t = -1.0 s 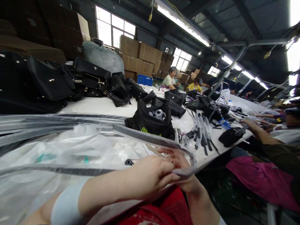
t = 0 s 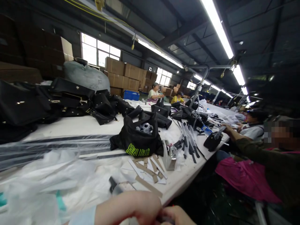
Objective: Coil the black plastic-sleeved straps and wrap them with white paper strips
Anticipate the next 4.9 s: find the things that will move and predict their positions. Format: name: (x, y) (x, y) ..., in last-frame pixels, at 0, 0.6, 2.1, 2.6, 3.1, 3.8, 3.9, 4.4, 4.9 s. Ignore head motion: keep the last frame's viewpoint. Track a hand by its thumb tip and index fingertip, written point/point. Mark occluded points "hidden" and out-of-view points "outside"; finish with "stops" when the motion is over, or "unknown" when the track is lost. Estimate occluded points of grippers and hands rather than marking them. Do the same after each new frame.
black plastic-sleeved strap: (123, 189) (174, 203) (184, 188) (178, 187) (172, 186) (172, 182) (182, 187) (178, 175) (166, 158)
left hand: outside (158, 201)/(148, 212) (182, 175)/(182, 195) unknown
right hand: (164, 217)/(161, 224) (183, 202)/(189, 218) (184, 196)/(182, 184) unknown

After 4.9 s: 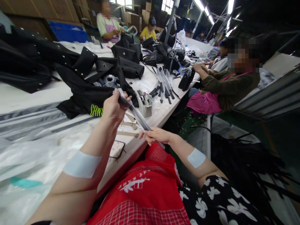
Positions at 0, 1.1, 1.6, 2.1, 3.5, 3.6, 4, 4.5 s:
black plastic-sleeved strap: (131, 108) (127, 126) (128, 160) (127, 170) (130, 171) stops
right hand: (144, 130)/(141, 137) (129, 128)/(128, 130) (132, 159)/(132, 160) (132, 142)/(132, 142) (131, 138)/(131, 139) stops

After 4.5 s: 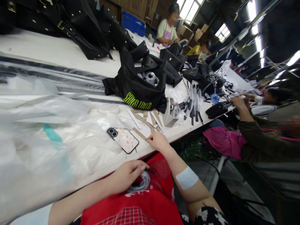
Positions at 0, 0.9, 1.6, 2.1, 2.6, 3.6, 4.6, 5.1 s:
white paper strip with brown back: (143, 121) (143, 121) (147, 124) (149, 149) (152, 194) hidden (151, 173) (152, 169)
left hand: (147, 166)/(150, 170) (145, 169)/(149, 172) (143, 166)/(146, 169) (147, 165)/(148, 169) (145, 164)/(147, 167) (144, 166)/(147, 166) (150, 180)/(153, 181) (150, 174)/(149, 178)
right hand: (148, 140)/(148, 140) (150, 137)/(150, 136) (154, 135)/(155, 139) (144, 180)/(148, 181) (156, 193)/(140, 183) (145, 186)/(151, 193) (154, 162)/(150, 175) (154, 171)/(151, 178)

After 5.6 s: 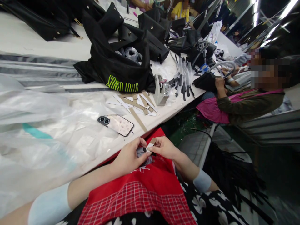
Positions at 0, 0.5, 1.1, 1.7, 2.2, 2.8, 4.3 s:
black plastic-sleeved strap: (143, 154) (139, 145) (143, 130) (141, 114) (141, 109) (143, 108) (147, 119)
white paper strip with brown back: (150, 146) (147, 140) (144, 134) (145, 118) (145, 112) (144, 107) (147, 119)
left hand: (148, 152)/(146, 147) (146, 136)/(148, 135) (147, 128)/(144, 128) (146, 114)/(143, 112) (145, 109)/(143, 107) (148, 107)/(144, 106) (150, 119)/(152, 117)
right hand: (148, 149)/(149, 149) (149, 151)/(144, 135) unknown

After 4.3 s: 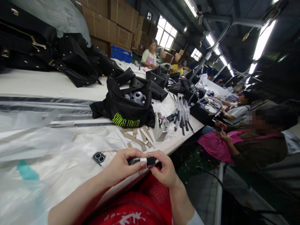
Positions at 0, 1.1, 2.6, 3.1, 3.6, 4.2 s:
black plastic-sleeved strap: (143, 162) (139, 130) hidden hidden hidden hidden
white paper strip with brown back: (143, 162) (135, 128) hidden hidden hidden hidden
black plastic-sleeved strap: hidden hidden (122, 128) (139, 132) (143, 157) (157, 175)
left hand: (145, 163)/(148, 160) (119, 155)/(116, 140) (125, 143)/(126, 143) (74, 97)/(78, 89) (135, 147)/(140, 150) (134, 178)/(123, 180)
right hand: (151, 167)/(147, 157) (139, 133)/(139, 126) (141, 146)/(136, 136) unknown

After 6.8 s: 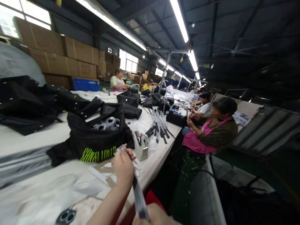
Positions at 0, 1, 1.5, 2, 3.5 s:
black plastic-sleeved strap: (136, 184) (144, 180) (144, 170) (150, 177) (132, 179)
left hand: (127, 147)/(130, 146) (142, 170)/(142, 170) (133, 153)/(149, 163) (147, 178)/(141, 193) (135, 168)/(134, 187)
right hand: (137, 224)/outside (156, 207)/outside (147, 186)/(142, 184) (155, 176)/(154, 185) (140, 172)/(143, 175)

